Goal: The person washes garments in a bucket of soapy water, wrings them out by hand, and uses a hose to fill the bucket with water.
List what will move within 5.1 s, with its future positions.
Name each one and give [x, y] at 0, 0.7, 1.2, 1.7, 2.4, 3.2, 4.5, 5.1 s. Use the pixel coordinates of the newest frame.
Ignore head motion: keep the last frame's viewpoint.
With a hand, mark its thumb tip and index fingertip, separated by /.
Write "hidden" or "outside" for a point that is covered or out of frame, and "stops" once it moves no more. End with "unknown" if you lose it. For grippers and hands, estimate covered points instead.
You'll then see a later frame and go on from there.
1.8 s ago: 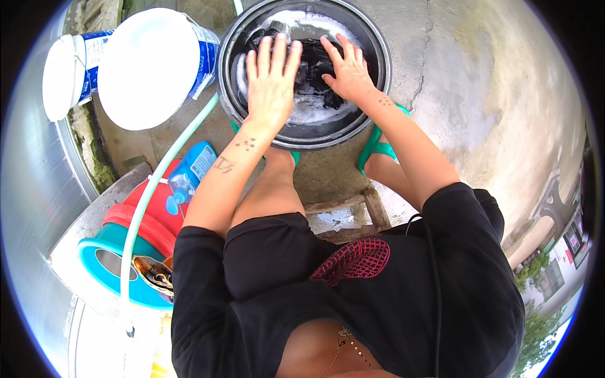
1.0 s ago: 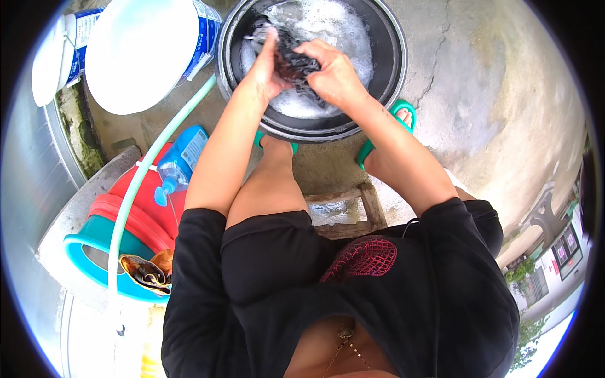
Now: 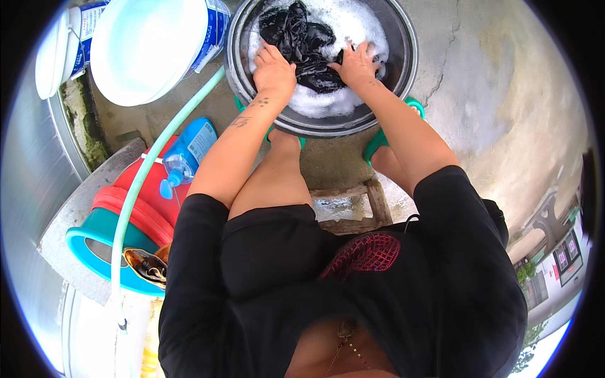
black garment: [306, 49] [311, 51] [297, 43] [318, 54] [304, 52] [327, 55] [307, 54] [298, 69]
left hand: [298, 65]/[262, 41] [321, 47]/[320, 51] [309, 42]/[309, 55] [315, 44]/[321, 54] [282, 33]/[295, 42] [312, 60]/[304, 33] [302, 53]/[265, 40] [285, 34]/[303, 35]
right hand: [337, 62]/[348, 38] [346, 34]/[355, 34] [336, 61]/[328, 46] [325, 26]/[339, 27] [318, 68]/[299, 43] [348, 44]/[365, 26] [345, 40]/[362, 28] [300, 45]/[303, 47]

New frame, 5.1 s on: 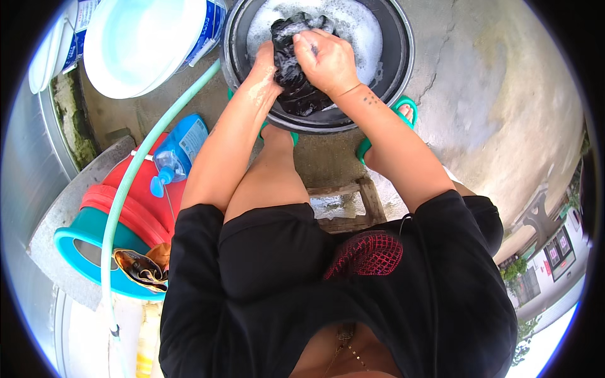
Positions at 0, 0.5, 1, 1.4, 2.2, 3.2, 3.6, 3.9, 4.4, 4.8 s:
black garment: [295, 64] [324, 59] [294, 67] [317, 49] [313, 47] [300, 43] [301, 45] [281, 59] [338, 49] [314, 76]
left hand: [282, 29]/[300, 31] [292, 45]/[265, 30] [278, 30]/[298, 40] [281, 31]/[276, 26] [326, 57]/[304, 59] [298, 59]/[277, 57] [293, 36]/[296, 52] [268, 38]/[289, 46] [307, 82]/[331, 47] [314, 65]/[304, 47]
right hand: [298, 40]/[301, 43] [354, 28]/[366, 22] [266, 81]/[281, 71] [357, 25]/[365, 22] [338, 52]/[356, 36] [328, 61]/[329, 25] [311, 65]/[309, 48] [262, 89]/[260, 72] [374, 36]/[377, 29] [317, 41]/[327, 21]

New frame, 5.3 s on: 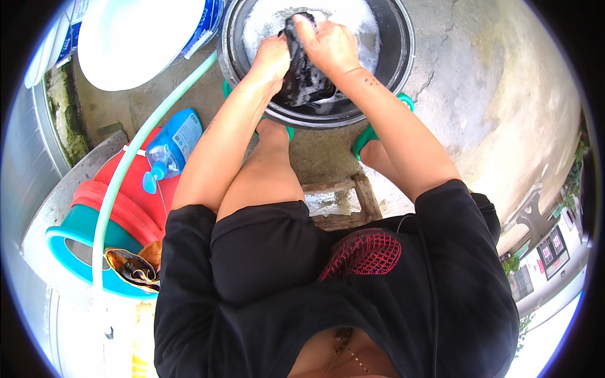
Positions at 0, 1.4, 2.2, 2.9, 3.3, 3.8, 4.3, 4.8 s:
black garment: [302, 66] [320, 52] [304, 52] outside [316, 31] [305, 38] [290, 45] [306, 22]
left hand: [283, 25]/[297, 34] [288, 55]/[268, 26] [316, 51]/[304, 11] unknown
right hand: [292, 24]/[309, 28] [356, 33]/[366, 25] [321, 34]/[308, 25] [324, 38]/[309, 12] [347, 43]/[352, 14] [332, 35]/[329, 28] [271, 61]/[282, 48] [327, 49]/[327, 21]

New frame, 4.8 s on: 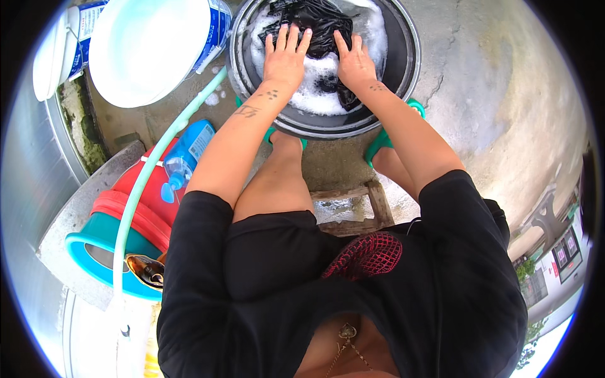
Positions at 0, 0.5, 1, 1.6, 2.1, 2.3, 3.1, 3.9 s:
black garment: [317, 33] [304, 42] [310, 41] [286, 43] [310, 44] [302, 48] [326, 44] [304, 65]
left hand: [300, 55]/[307, 27] [333, 68]/[324, 53] [291, 41]/[300, 35] [295, 45]/[303, 56] [322, 55]/[324, 58] [310, 70]/[289, 75] [343, 61]/[343, 66] [284, 38]/[310, 45]
right hand: [339, 58]/[337, 30] [318, 39]/[315, 8] [356, 51]/[359, 33] [310, 63]/[322, 49] [348, 33]/[347, 17] [351, 62]/[347, 41] [360, 41]/[365, 32] [301, 112]/[290, 79]

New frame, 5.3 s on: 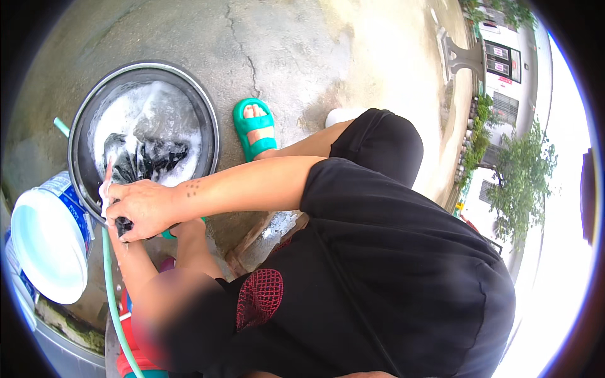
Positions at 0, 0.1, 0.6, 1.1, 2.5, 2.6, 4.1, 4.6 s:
black garment: [134, 175] [144, 168] [152, 138] [133, 169] [164, 147] [164, 144] [149, 137] [180, 113]
left hand: [112, 165]/[134, 158] [121, 164]/[135, 161] [159, 166]/[139, 142] [110, 158]/[132, 151] [159, 170]/[138, 153] [158, 169]/[139, 153] [170, 166]/[157, 149] [149, 150]/[145, 138]
right hand: [129, 228]/[120, 216] [122, 180]/[124, 168] [177, 141]/[156, 123] [149, 201]/[134, 192] [179, 128]/[171, 102] [183, 132]/[180, 106] [189, 131]/[185, 119] [177, 63]/[167, 60]

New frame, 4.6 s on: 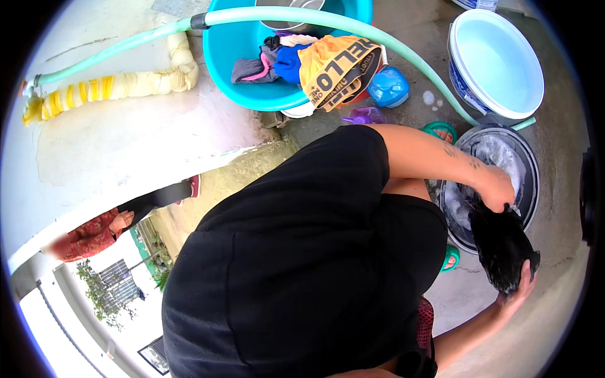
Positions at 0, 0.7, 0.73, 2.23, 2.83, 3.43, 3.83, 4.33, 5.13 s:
black garment: [501, 244] [487, 178] [485, 179] [474, 189] [470, 168] [489, 185] [475, 180] [496, 222] [482, 204]
left hand: [496, 208]/[499, 204] [471, 187]/[495, 176] [469, 184]/[491, 173] [462, 185]/[487, 172] [493, 158]/[487, 179] [484, 166]/[490, 153] [459, 175]/[481, 171] [492, 190]/[502, 171] [526, 214]/[528, 200]
right hand: [524, 267]/[525, 252] [484, 199]/[502, 194] [481, 197]/[496, 192] [468, 200]/[494, 196] [475, 181]/[482, 175] [493, 214]/[507, 212] [468, 207]/[475, 197] [511, 256]/[523, 244] [464, 202]/[487, 194]

